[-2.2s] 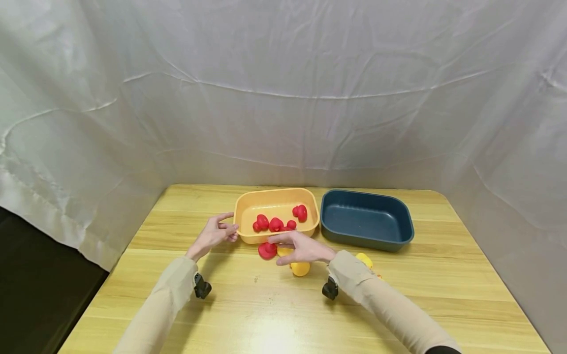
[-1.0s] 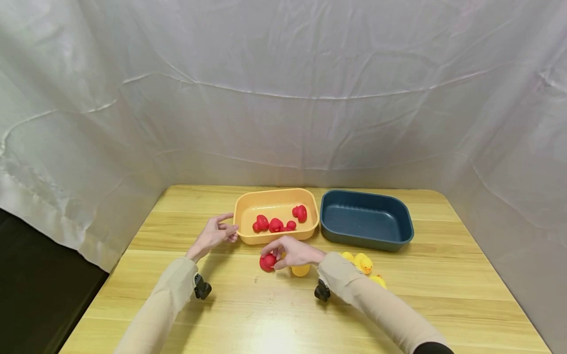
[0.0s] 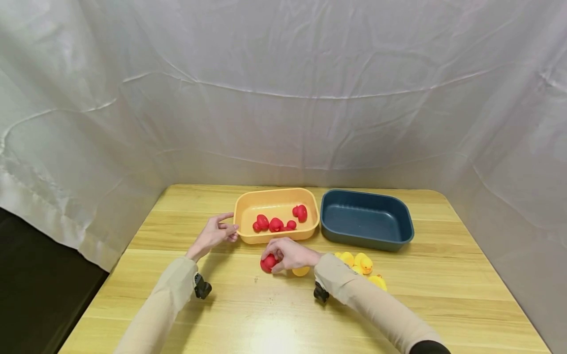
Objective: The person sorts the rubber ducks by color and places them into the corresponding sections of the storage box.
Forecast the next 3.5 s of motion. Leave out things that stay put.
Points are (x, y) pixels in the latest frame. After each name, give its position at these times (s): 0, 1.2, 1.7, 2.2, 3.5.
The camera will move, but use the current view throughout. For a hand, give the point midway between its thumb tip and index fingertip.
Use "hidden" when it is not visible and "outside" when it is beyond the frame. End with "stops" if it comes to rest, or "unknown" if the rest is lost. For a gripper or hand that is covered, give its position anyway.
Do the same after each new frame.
red rubber duck: (268, 264) (262, 253) (262, 243) (268, 230) (277, 204)
right hand: (268, 266) (263, 253) (264, 243) (270, 228) (277, 199)

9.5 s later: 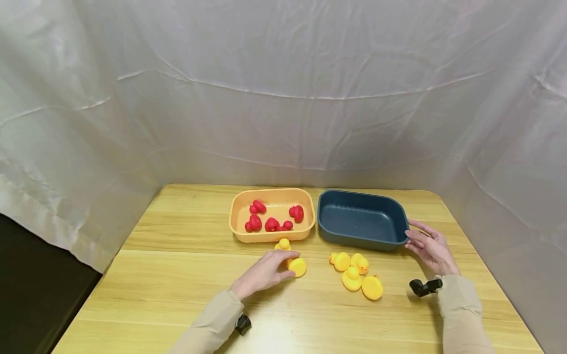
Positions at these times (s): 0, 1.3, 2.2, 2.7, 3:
yellow rubber duck: (297, 266) (296, 258) (302, 238) (305, 227) (309, 221)
left hand: (299, 264) (301, 257) (306, 235) (309, 224) (314, 218)

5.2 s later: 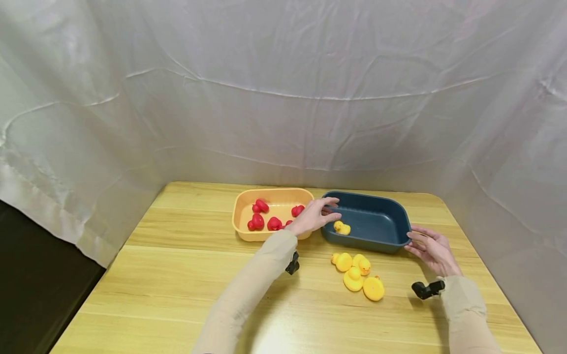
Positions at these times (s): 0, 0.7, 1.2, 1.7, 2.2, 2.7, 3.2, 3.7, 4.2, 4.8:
left hand: (342, 208) (328, 216) (310, 228) (295, 244) (293, 247) (291, 247) (292, 247) (291, 250) (294, 251) (296, 247)

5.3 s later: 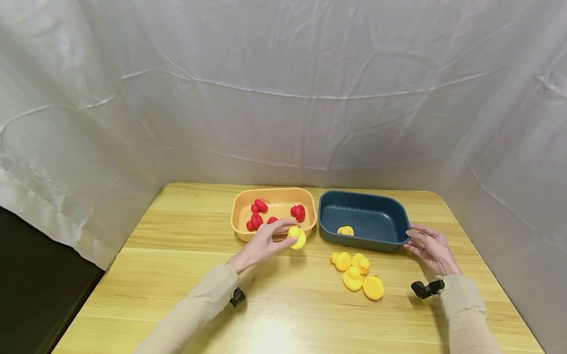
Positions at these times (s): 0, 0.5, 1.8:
yellow rubber duck: (297, 237) (304, 227) (321, 204)
left hand: (299, 233) (309, 222) (327, 199)

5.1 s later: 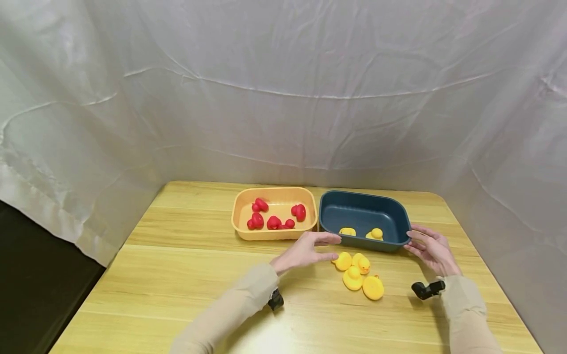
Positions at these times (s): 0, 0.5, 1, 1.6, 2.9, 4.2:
yellow rubber duck: (343, 261) (343, 261) (343, 261) (342, 262) (340, 257) (337, 233)
left hand: (341, 248) (342, 255) (344, 258) (346, 260) (344, 255) (338, 231)

